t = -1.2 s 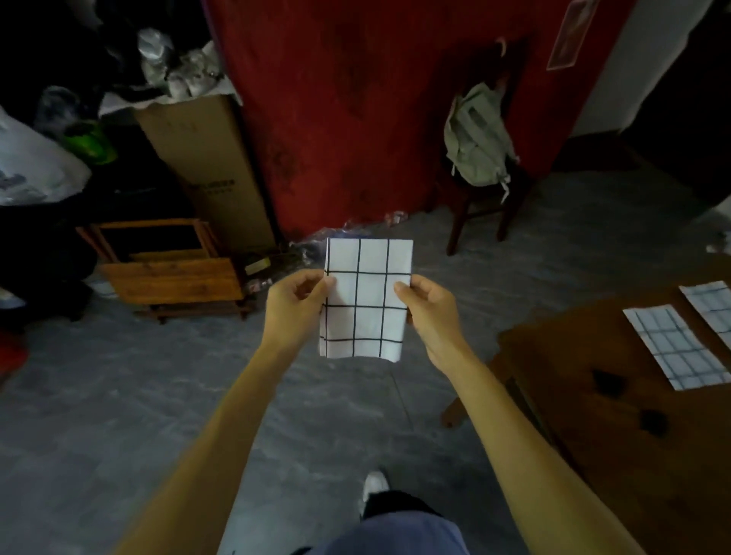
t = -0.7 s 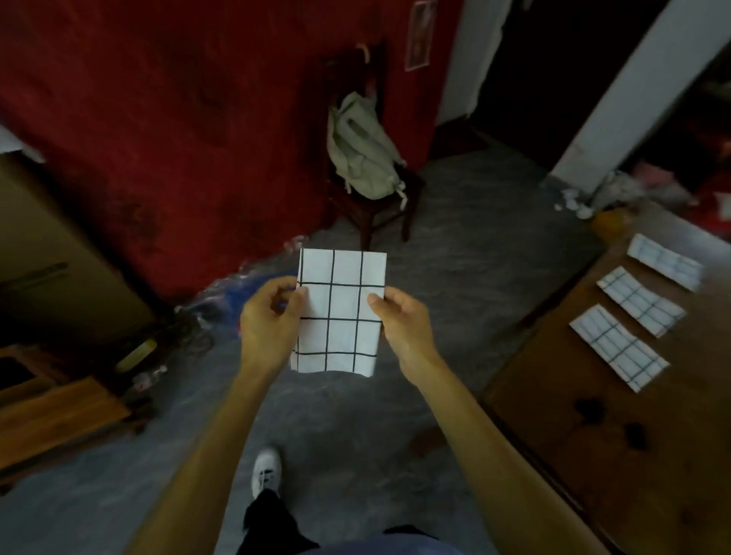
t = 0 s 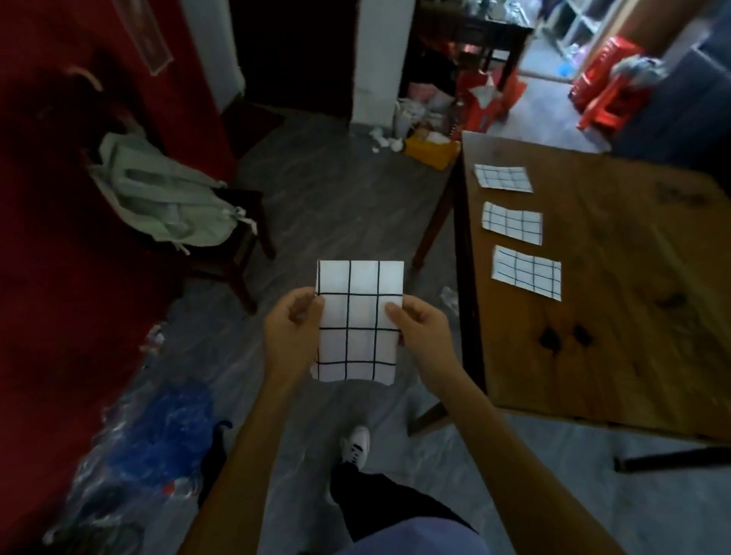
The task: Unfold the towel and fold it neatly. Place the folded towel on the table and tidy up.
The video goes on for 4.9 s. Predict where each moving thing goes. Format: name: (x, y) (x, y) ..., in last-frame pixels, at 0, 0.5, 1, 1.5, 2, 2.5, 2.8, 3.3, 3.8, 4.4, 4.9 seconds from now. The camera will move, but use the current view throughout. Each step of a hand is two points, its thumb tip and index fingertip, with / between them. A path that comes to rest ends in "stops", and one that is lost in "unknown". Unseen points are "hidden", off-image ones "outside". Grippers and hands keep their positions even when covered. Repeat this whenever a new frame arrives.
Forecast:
folded white grid-pattern towel: (358, 322) (457, 229) (533, 257) (535, 317) (533, 329) stops
left hand: (317, 298)/(320, 292) (433, 205)/(439, 200) (528, 231)/(533, 234) (547, 291)/(551, 294) (541, 309)/(545, 310) (532, 260)/(541, 258) (524, 256)/(531, 253) (520, 256)/(527, 253) (522, 252)/(528, 250) (506, 213)/(511, 207) (505, 213)/(511, 208)
right hand: (389, 305)/(381, 312) (484, 222)/(477, 222) (564, 272)/(566, 265) (560, 337)/(577, 355) (539, 339)/(558, 347) (530, 297)/(544, 296) (519, 274)/(539, 281) (518, 273)/(539, 282) (516, 272)/(536, 278) (500, 219)/(519, 225) (502, 224)/(521, 229)

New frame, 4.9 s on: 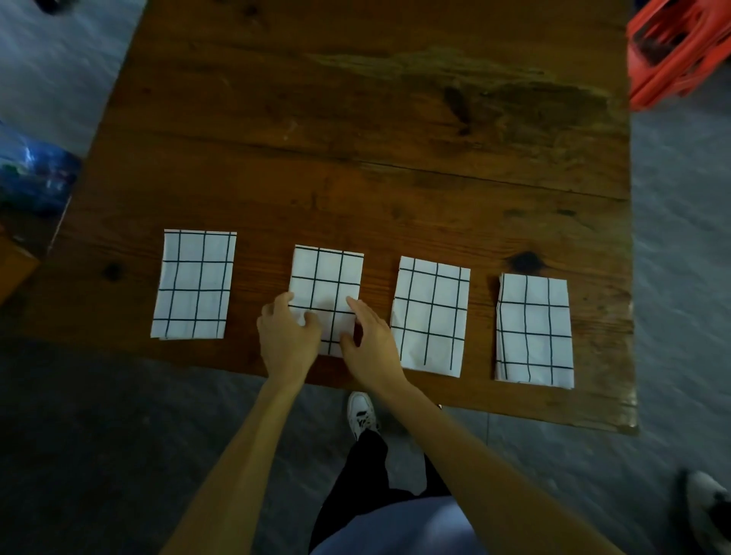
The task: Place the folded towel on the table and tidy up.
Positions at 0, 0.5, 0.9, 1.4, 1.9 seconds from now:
left hand: (307, 310)/(289, 290) (245, 323)/(232, 306) (178, 305)/(159, 286) (176, 290)/(167, 267) (190, 301)/(187, 276)
right hand: (342, 331)/(349, 295) (328, 320)/(326, 290) (257, 312)/(257, 284) (209, 299)/(228, 274) (216, 312)/(236, 283)

